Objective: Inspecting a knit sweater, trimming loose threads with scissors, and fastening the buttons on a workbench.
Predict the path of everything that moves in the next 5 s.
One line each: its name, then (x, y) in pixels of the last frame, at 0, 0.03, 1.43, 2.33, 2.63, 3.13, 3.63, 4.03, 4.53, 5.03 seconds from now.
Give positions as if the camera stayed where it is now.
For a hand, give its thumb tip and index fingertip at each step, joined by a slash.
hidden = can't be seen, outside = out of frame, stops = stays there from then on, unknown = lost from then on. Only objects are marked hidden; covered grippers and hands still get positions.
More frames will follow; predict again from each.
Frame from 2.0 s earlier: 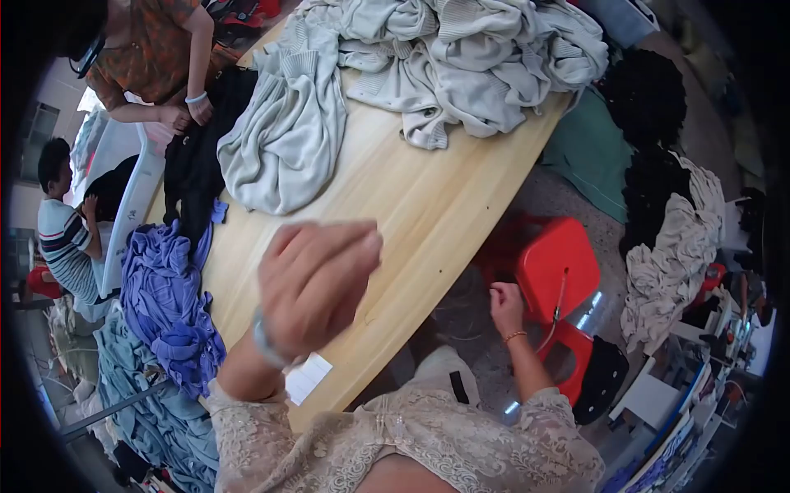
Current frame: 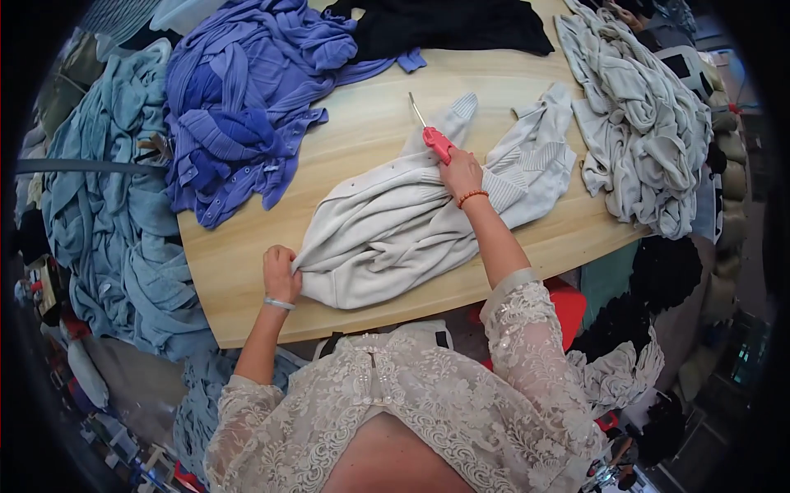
red tool with long metal nozzle: (434, 139) (425, 146) (477, 284) (438, 297) (469, 291) (490, 276) (514, 263) (542, 254) (544, 239) (544, 224)
light grey buttoned knit cardigan: (413, 222) (408, 226) (427, 220) (428, 207) (444, 205) (461, 209) (477, 197) (471, 190) stops
left hand: (295, 269)/(294, 256) (291, 273)/(288, 261) (340, 270)/(339, 261) (383, 248)/(379, 238) (399, 236)/(400, 222) (415, 229)/(411, 218) (438, 209)/(437, 202) (466, 195)/(467, 186) (471, 160)/(470, 149) (474, 170)/(469, 159)
right hand: (442, 161)/(450, 156) (439, 168)/(446, 164) (482, 280)/(482, 268) (449, 304)/(455, 299) (467, 294)/(468, 286) (478, 287)/(482, 282) (498, 279)/(499, 271) (519, 272)/(522, 264) (521, 256)/(524, 248) (521, 243)/(526, 242)

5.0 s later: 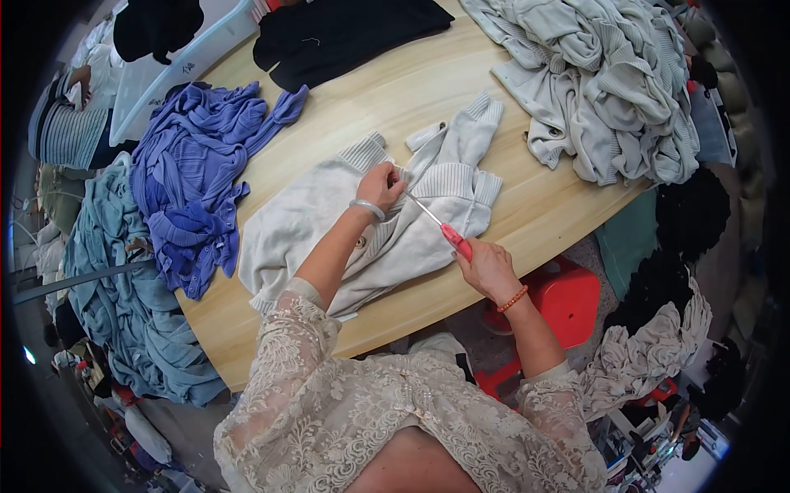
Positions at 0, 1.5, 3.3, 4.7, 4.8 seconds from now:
red tool with long metal nozzle: (452, 235) (436, 163) (458, 291) (467, 246) (466, 250)
light grey buttoned knit cardigan: (364, 222) (335, 242) (314, 303) (320, 264) (320, 265)
left hand: (401, 186)/(393, 176) (338, 292)/(340, 281) (248, 403)/(249, 397) (393, 260)/(389, 232) (400, 254)/(396, 225)
right hand: (461, 254)/(469, 250) (419, 207)/(433, 189) (448, 313)/(449, 298) (470, 262)/(474, 246) (471, 267)/(474, 251)

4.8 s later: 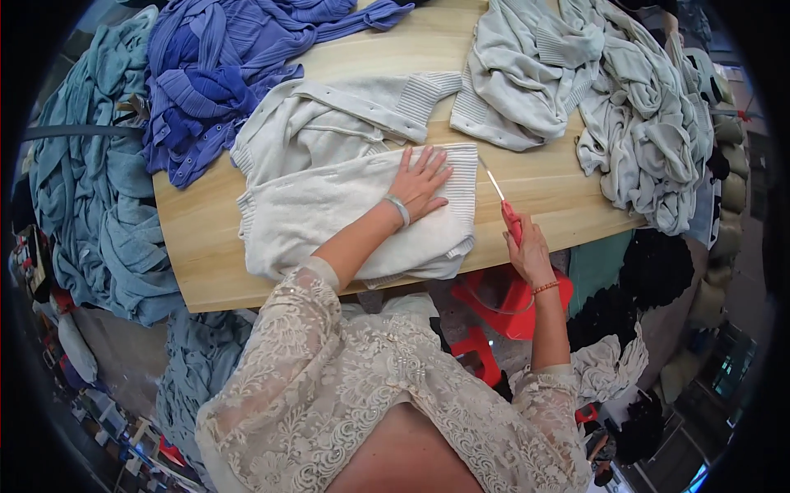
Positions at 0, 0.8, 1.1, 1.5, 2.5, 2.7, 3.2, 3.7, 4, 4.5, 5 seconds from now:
red tool with long metal nozzle: (510, 216) (409, 210) (493, 243) (432, 271) (537, 292) (561, 307) (497, 283) (511, 313) (491, 314) (480, 313) (475, 316)
light grey buttoned knit cardigan: (346, 185) (332, 176) stops
light grey buttoned knit cardigan: (521, 76) (521, 76) (521, 76) (521, 76) (521, 76) (521, 76) (521, 76) (521, 76) (521, 76) (537, 66) (513, 72)
left hand: (444, 198)/(451, 169) (454, 206)/(462, 174) (445, 196)/(452, 172) (408, 269)/(426, 251) (295, 453)/(350, 445) (304, 456)/(356, 449) (284, 444)/(351, 428) (387, 320)/(407, 297) (503, 186)/(507, 169) (529, 122)/(541, 110) (461, 122)/(476, 106)
right hand: (510, 233)/(517, 219) (423, 227)/(424, 211) (500, 261)/(506, 251) (444, 285)/(444, 272) (524, 286)/(538, 280) (541, 294)/(554, 294) (499, 287)/(519, 274) (528, 318)/(529, 314) (502, 331)/(506, 327) (484, 327)/(493, 321) (488, 325)/(492, 323)

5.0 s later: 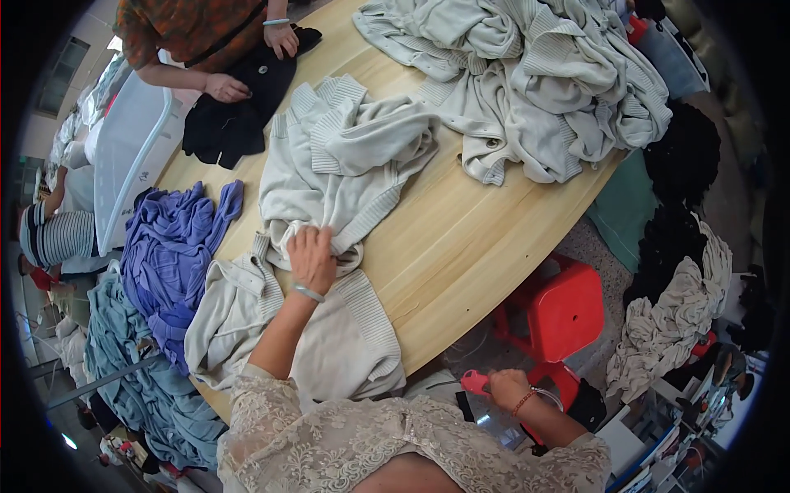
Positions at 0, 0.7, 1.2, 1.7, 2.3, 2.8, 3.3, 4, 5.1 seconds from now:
red tool with long metal nozzle: (476, 382) (496, 384) (471, 394) (404, 335) (579, 174) (371, 444) (284, 373) (384, 287) (324, 395)
light grey buttoned knit cardigan: (339, 166) (328, 217) (325, 258) (300, 336) (304, 233) (191, 347) (254, 329) (269, 320) (263, 326)
left hand: (331, 251)/(329, 230) (295, 240)/(298, 233) (285, 270)/(289, 262) (252, 343)/(259, 328) (111, 169)/(120, 162) (83, 350)/(77, 337) (270, 408)/(271, 401) (238, 405)/(240, 401) (380, 342)/(371, 314)
right hand: (494, 384)/(498, 380) (515, 385)/(514, 379) (478, 417)/(492, 398) (380, 366)/(397, 336) (557, 214)/(556, 188) (360, 446)/(340, 421) (309, 389)/(300, 376) (397, 308)/(414, 302) (348, 391)/(334, 383)

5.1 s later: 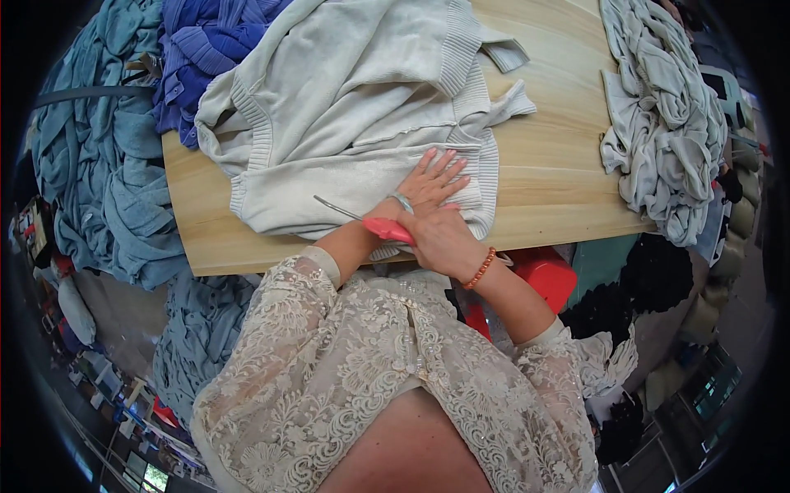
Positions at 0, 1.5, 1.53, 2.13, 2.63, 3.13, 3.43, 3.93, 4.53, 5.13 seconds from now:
red tool with long metal nozzle: (384, 229) (345, 245) (342, 247) (477, 242) (498, 200) (520, 93) (435, 24) (580, 119) (534, 140) (569, 165)
light grey buttoned knit cardigan: (364, 111) (365, 116) (368, 116) (357, 104) (345, 100) (377, 136) (383, 131) (396, 129) (413, 139) (365, 103)
left hand: (456, 207)/(470, 178) (263, 189)/(267, 177) (264, 188)/(268, 178) (400, 168)/(405, 148) (244, 80)/(225, 80) (384, 238)/(384, 226) (386, 224)/(373, 180) (363, 203)/(374, 176) (385, 245)/(405, 226) (199, 161)/(196, 155)
right hand: (420, 239)/(410, 222) (371, 253)/(374, 246) (368, 256)/(371, 250) (478, 258)/(484, 251) (508, 213)/(512, 199) (499, 116)/(511, 122) (411, 63)/(448, 55) (554, 140)/(552, 135) (514, 163)/(539, 158) (542, 181)/(544, 188)

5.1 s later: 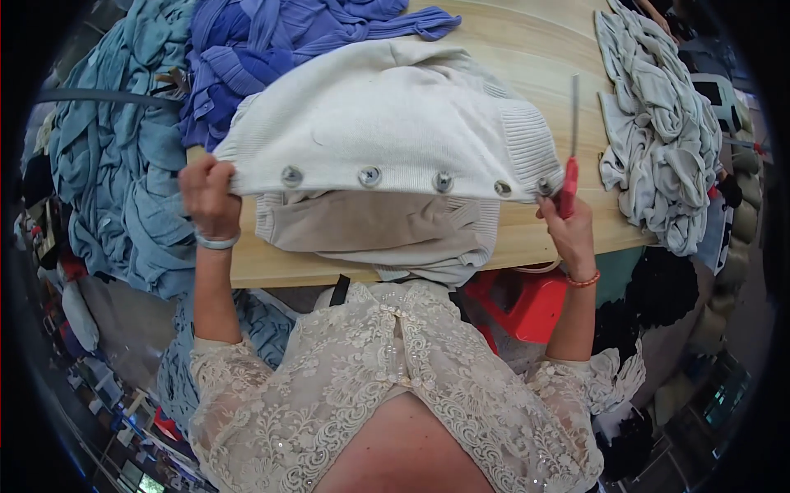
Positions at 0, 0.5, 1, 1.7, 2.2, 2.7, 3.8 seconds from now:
red tool with long metal nozzle: (569, 182) (463, 237) (350, 238) (394, 255) (425, 254) (461, 255) (516, 270)
light grey buttoned knit cardigan: (389, 129) (373, 145) (367, 149) (389, 152) (392, 150) (392, 150) (410, 151)
left hand: (233, 174)/(232, 168) (295, 206)/(294, 194) (288, 207)/(289, 200) (339, 202)/(335, 199) (373, 193)/(372, 184) (408, 190)/(410, 184) (469, 202)/(472, 191)
right hand: (545, 199)/(547, 205) (468, 243)/(468, 223) (365, 256)/(371, 248) (407, 270)/(410, 263) (437, 269)/(441, 268) (468, 273)/(474, 271) (521, 282)/(522, 276)

